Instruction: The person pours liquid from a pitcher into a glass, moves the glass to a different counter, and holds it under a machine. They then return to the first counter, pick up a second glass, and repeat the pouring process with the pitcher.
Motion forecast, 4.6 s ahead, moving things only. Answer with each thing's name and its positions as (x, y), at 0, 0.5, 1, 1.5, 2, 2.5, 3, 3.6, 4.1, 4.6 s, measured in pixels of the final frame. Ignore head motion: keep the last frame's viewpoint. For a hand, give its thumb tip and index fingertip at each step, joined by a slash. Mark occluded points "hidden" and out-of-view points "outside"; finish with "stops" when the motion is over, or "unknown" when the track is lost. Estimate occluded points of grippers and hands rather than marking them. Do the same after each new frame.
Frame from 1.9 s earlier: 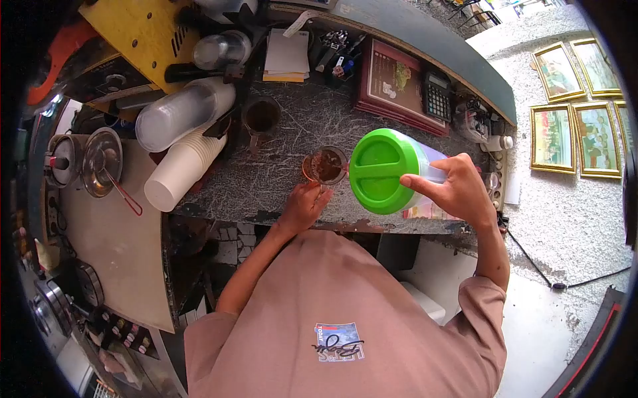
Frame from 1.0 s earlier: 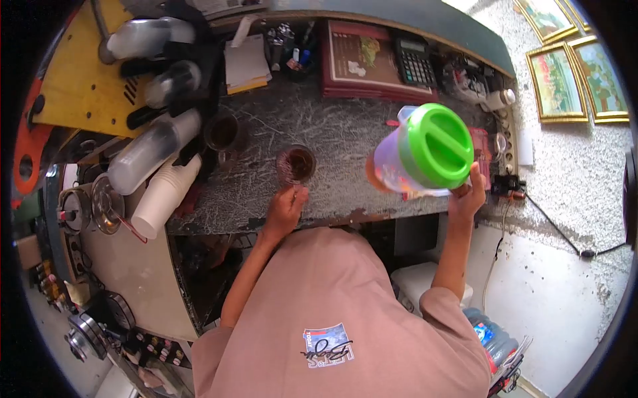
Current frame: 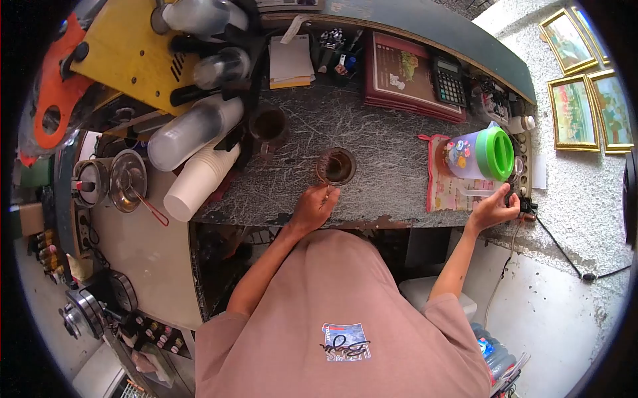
clear glass mug: (336, 167) (332, 170) (331, 172) (297, 190) (236, 240) (180, 290) (161, 313) (148, 317) (143, 315) (141, 317)
left hand: (335, 191)/(332, 196) (325, 191)/(321, 195) (322, 190)/(320, 189) (292, 214)/(290, 216) (236, 262)/(233, 259) (192, 305)/(189, 302) (170, 318)/(174, 322) (154, 319)/(161, 327) (148, 318)/(146, 319) (146, 320)/(149, 323)
right hand: (507, 185)/(510, 191) (345, 179)/(356, 151) (323, 188)/(332, 153) (294, 206)/(296, 167) (240, 254)/(231, 221) (188, 297)/(168, 276) (169, 317)/(151, 307) (156, 321)/(137, 312) (151, 318)/(135, 309) (150, 320)/(134, 311)

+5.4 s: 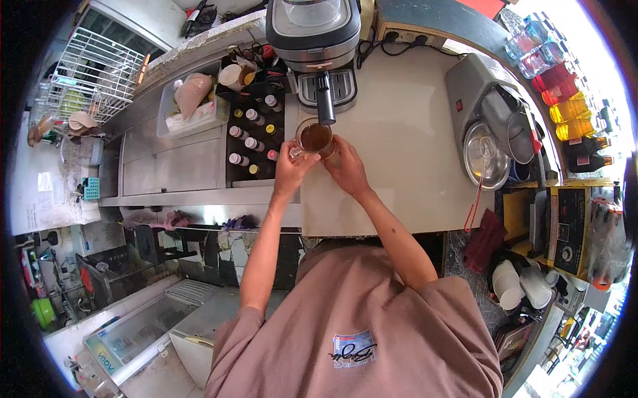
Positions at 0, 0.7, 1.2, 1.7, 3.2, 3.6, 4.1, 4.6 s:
clear glass mug: hidden hidden hidden hidden (492, 309) (467, 309) (427, 265) (367, 217)
left hand: (316, 155)/(304, 142) (319, 157)/(300, 143) (314, 168)/(289, 150) (369, 215)/(368, 212) (483, 320)/(485, 306) (454, 322)/(456, 310) (411, 286)/(407, 275) (359, 243)/(342, 244)
right hand: (324, 160)/(334, 136) (329, 164)/(338, 138) (334, 174)/(342, 146) (398, 235)/(402, 221) (486, 310)/(502, 306) (457, 310)/(480, 303) (411, 270)/(440, 252) (352, 228)/(369, 202)

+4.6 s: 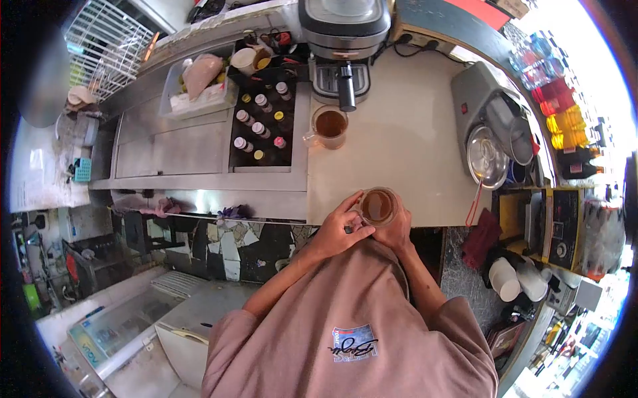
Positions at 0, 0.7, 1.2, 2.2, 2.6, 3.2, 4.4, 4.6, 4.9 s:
clear glass mug: (377, 206) (335, 184) stops
left hand: (372, 230)/(353, 232) (336, 206)/(316, 210) (333, 207)/(312, 212) (305, 172)/(299, 163) (328, 148)/(317, 128) (324, 147)/(321, 131) (289, 191)/(300, 192) (310, 209)/(305, 222) (378, 238)/(364, 240)
right hand: (363, 216)/(381, 191) (326, 197)/(340, 166) (323, 199)/(337, 168) (333, 202)/(344, 172) (332, 200)/(342, 174) (332, 199)/(342, 173) (339, 204)/(351, 175) (361, 205)/(373, 183) (408, 230)/(417, 219)

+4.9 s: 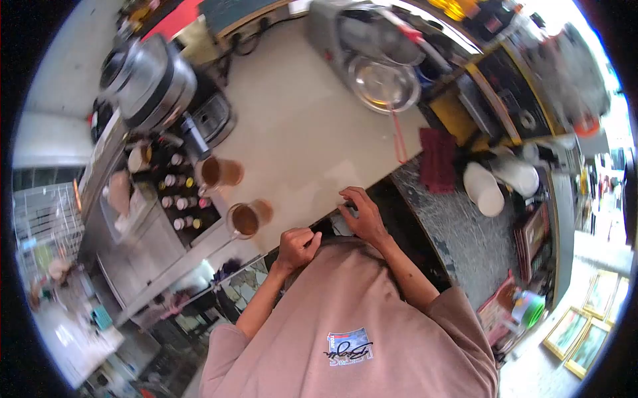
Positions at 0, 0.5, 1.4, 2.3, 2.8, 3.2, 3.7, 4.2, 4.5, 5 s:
plastic pitcher with green lid: (524, 306) (524, 306) (524, 306) (524, 306) (524, 306) (524, 306) (524, 306) (524, 306) (528, 304) (529, 288)
clear glass mug: hidden hidden (520, 323) (486, 347) (495, 277) (498, 249) (500, 243) stops
left hand: (318, 234)/(306, 243) (435, 239)/(425, 239) (471, 253)/(468, 251) (476, 265)/(473, 262) (485, 294)/(505, 268) (494, 264)/(504, 239) (490, 254)/(494, 231) (493, 259)/(487, 261) (492, 255)/(483, 258) (492, 255)/(482, 257)
right hand: (342, 208)/(342, 193) (455, 251)/(457, 247) (512, 328)/(511, 331) (483, 352)/(480, 349) (493, 284)/(487, 269) (489, 255)/(482, 246) (494, 278)/(484, 278) (528, 326)/(522, 323) (528, 325)/(525, 320) (541, 308)/(532, 312)

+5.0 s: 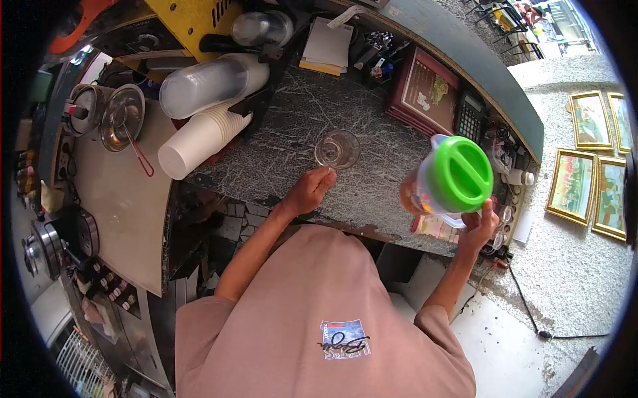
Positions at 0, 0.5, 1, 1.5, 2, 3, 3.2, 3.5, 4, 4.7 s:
plastic pitcher with green lid: (447, 179) (398, 171) (399, 171) (400, 170) (402, 170) (407, 169) stops
right hand: (490, 201)/(478, 211) (422, 184)/(422, 194) (419, 182)/(424, 190) (419, 181)/(428, 191) (422, 180)/(433, 194) (427, 181)/(439, 195) (427, 181)/(438, 195) (427, 181)/(436, 194) stops

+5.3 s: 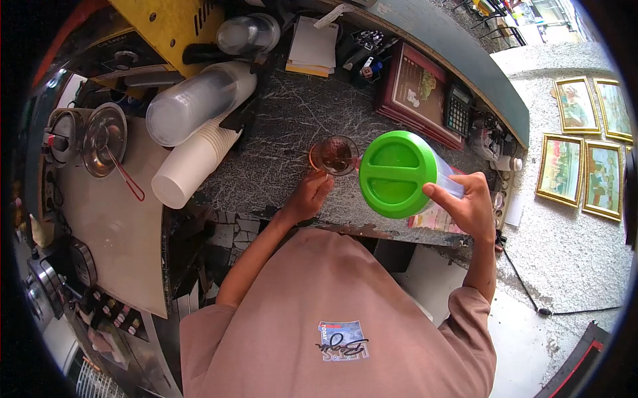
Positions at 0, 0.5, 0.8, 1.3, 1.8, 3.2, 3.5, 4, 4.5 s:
plastic pitcher with green lid: (406, 175) (402, 174) (391, 175) (442, 188) (469, 186) stops
clear glass mug: (334, 156) (333, 156) (332, 155) (332, 154) (332, 154) (324, 149) (292, 136) (275, 131) (269, 130)
left hand: (331, 181)/(326, 190) (331, 182)/(327, 189) (330, 181)/(327, 190) (327, 178)/(323, 190) (328, 177)/(324, 190) (327, 174)/(322, 167) (293, 159)/(287, 151) (277, 153)/(274, 149) (276, 183)/(260, 172)
right hand: (426, 189)/(431, 194) (424, 188)/(430, 193) (423, 189)/(425, 203) (474, 218)/(460, 228) (492, 215)/(487, 208) (315, 166)/(328, 136) (285, 152)/(296, 121) (271, 150)/(286, 115) (355, 184)/(362, 175)

